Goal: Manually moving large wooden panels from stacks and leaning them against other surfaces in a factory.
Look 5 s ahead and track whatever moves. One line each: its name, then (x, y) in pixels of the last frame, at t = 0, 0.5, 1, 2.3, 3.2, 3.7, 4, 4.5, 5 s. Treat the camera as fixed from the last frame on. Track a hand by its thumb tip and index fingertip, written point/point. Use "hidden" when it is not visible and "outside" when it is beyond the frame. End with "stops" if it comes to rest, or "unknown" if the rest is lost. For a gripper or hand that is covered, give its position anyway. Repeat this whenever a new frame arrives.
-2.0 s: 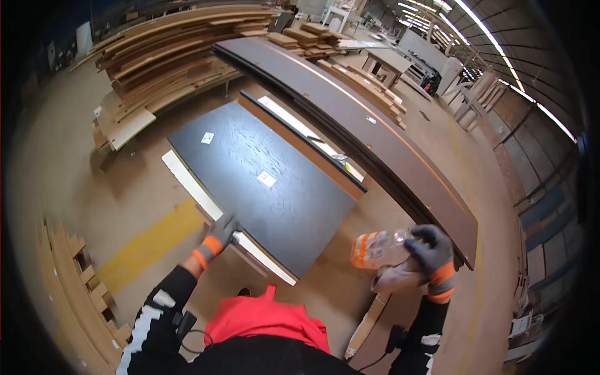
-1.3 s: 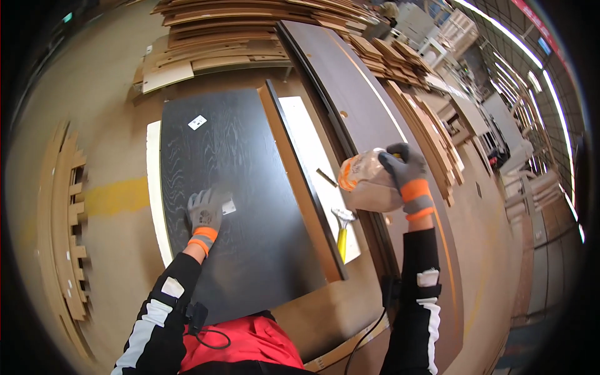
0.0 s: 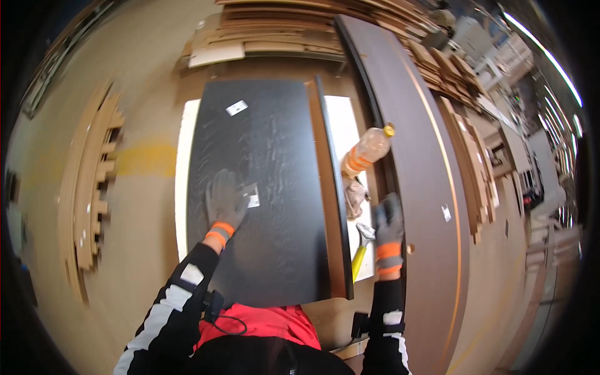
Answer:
small dark flat strip: (247, 190) (227, 193) stops
long brown panel with copper stripe: (434, 214) (434, 214) (434, 214) (434, 214) (430, 216) (423, 208) (422, 206) (424, 207) (420, 234)
left hand: (245, 198)/(231, 173) (221, 211)/(210, 187) (231, 215)/(226, 192) (355, 274)/(369, 263) (395, 252)/(389, 259) (398, 258)/(380, 270) (401, 262)/(382, 271) (396, 266)/(383, 269) (388, 302)/(377, 309)
right hand: (377, 209)/(389, 197) (329, 254)/(342, 236) (345, 281)/(352, 275) outside (423, 344)/(417, 346) (454, 318)/(459, 319) (457, 311)/(454, 315) (454, 315)/(452, 320) (448, 337)/(444, 343)

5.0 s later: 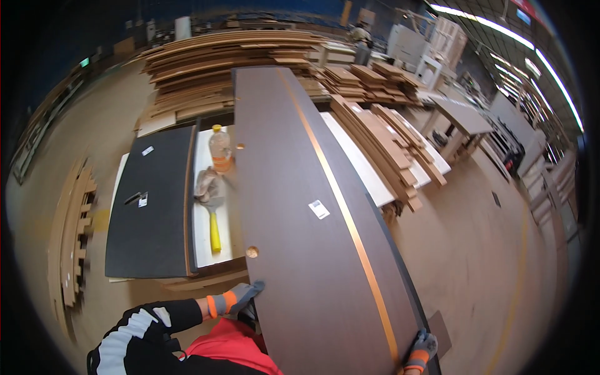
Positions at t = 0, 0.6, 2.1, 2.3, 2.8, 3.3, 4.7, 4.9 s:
long brown panel with copper stripe: (310, 215) (303, 223) (264, 314) (254, 310) (251, 341) (246, 356) stops
left hand: (263, 282)/(266, 296) (232, 210)/(251, 218) (184, 265)/(201, 277) (181, 270)/(199, 283) (172, 309)/(193, 325) (181, 268)/(202, 283) (210, 198)/(222, 205) (217, 207)/(229, 217)
right hand: (423, 331)/(423, 340) (409, 355)/(407, 363) outside outside outside outside outside outside

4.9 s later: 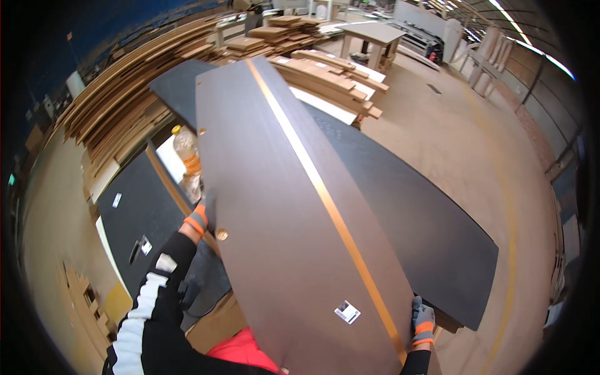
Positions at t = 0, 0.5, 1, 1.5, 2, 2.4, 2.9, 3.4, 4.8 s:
long brown panel with copper stripe: (333, 298) (341, 308) (354, 317) (378, 322) outside outside (368, 342) (374, 326) (381, 330)
left hand: (217, 189)/(231, 193) (207, 183)/(220, 182) (271, 143)/(278, 136) (382, 161)/(393, 170) (455, 246)/(448, 248) (434, 281)/(422, 287) (399, 251)/(392, 255) (379, 238)/(377, 246) (385, 261)/(377, 260)
right hand: (417, 296)/(415, 314) (408, 306)/(403, 320) (413, 339)/(400, 351) outside outside outside outside (378, 368)/(371, 371) (393, 361)/(389, 363)

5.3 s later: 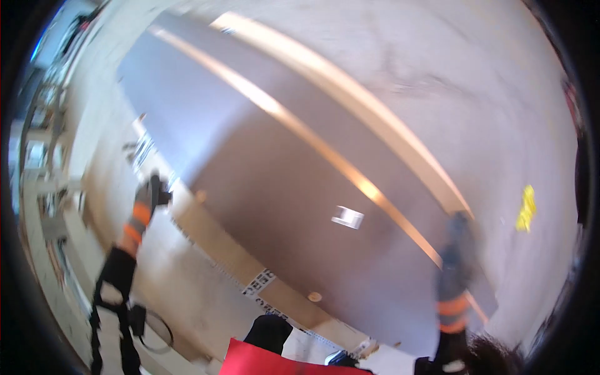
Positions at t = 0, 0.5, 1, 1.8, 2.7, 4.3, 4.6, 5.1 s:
left hand: (152, 175)/(163, 183) (217, 356)/(223, 354) outside unknown
right hand: (448, 246)/(459, 219) outside outside unknown

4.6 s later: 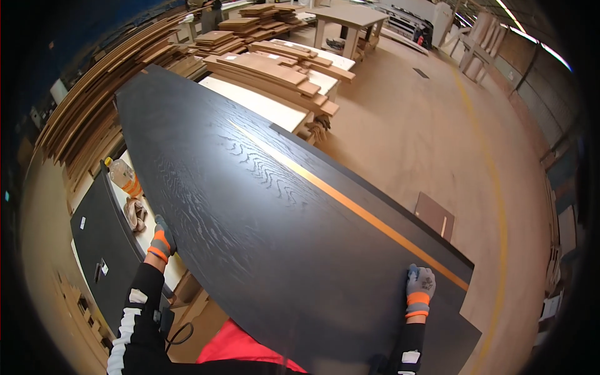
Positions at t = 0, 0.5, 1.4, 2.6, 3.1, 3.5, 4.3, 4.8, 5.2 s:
long black wood-grain panel: (272, 244) (291, 310) (266, 269) (267, 299) (268, 296) (271, 302) (269, 350) outside outside
left hand: (159, 215)/(175, 218) (172, 260)/(192, 260) (179, 279)/(201, 274) (176, 283)/(200, 284) (183, 297)/(208, 299) (188, 314)/(214, 313) (174, 318)/(199, 315) outside outside
right hand: (414, 271)/(415, 274) (422, 349)/(422, 352) (387, 337)/(388, 340) (376, 351)/(374, 347) (385, 352)/(381, 358) (385, 369)/outside outside unknown

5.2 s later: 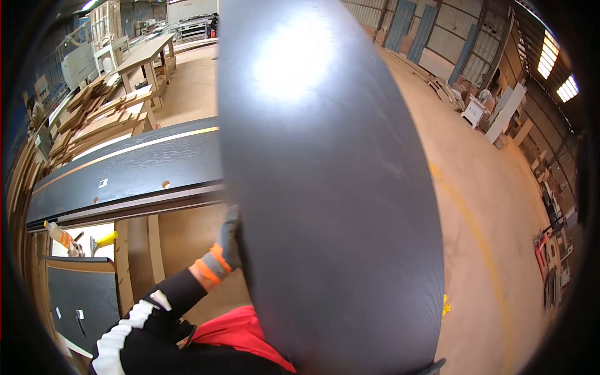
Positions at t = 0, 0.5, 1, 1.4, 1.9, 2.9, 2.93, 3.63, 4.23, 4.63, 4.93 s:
long black wood-grain panel: (337, 253) (384, 261) (359, 304) (345, 301) (339, 278) (327, 270) (327, 270) (316, 243) (314, 254) (328, 276) (322, 272)
left hand: (234, 207)/(259, 206) (325, 208)/(335, 219) (315, 251)/(322, 259) (295, 251)/(298, 259) (273, 222)/(276, 231) (269, 217)/(270, 221) (270, 216)/(271, 220) (276, 213)/(274, 225) (279, 241)/(281, 230) (282, 218)/(280, 225) (268, 219)/(266, 225)
right hand: (435, 363)/(442, 359) (428, 363)/(423, 372) outside (412, 360)/(403, 371) (394, 305)/(398, 302) (367, 265)/(364, 275) (366, 265)/(363, 274) (390, 264)/(393, 262) (316, 315)/(307, 315) (324, 306)/(311, 309) (315, 303)/(303, 308)

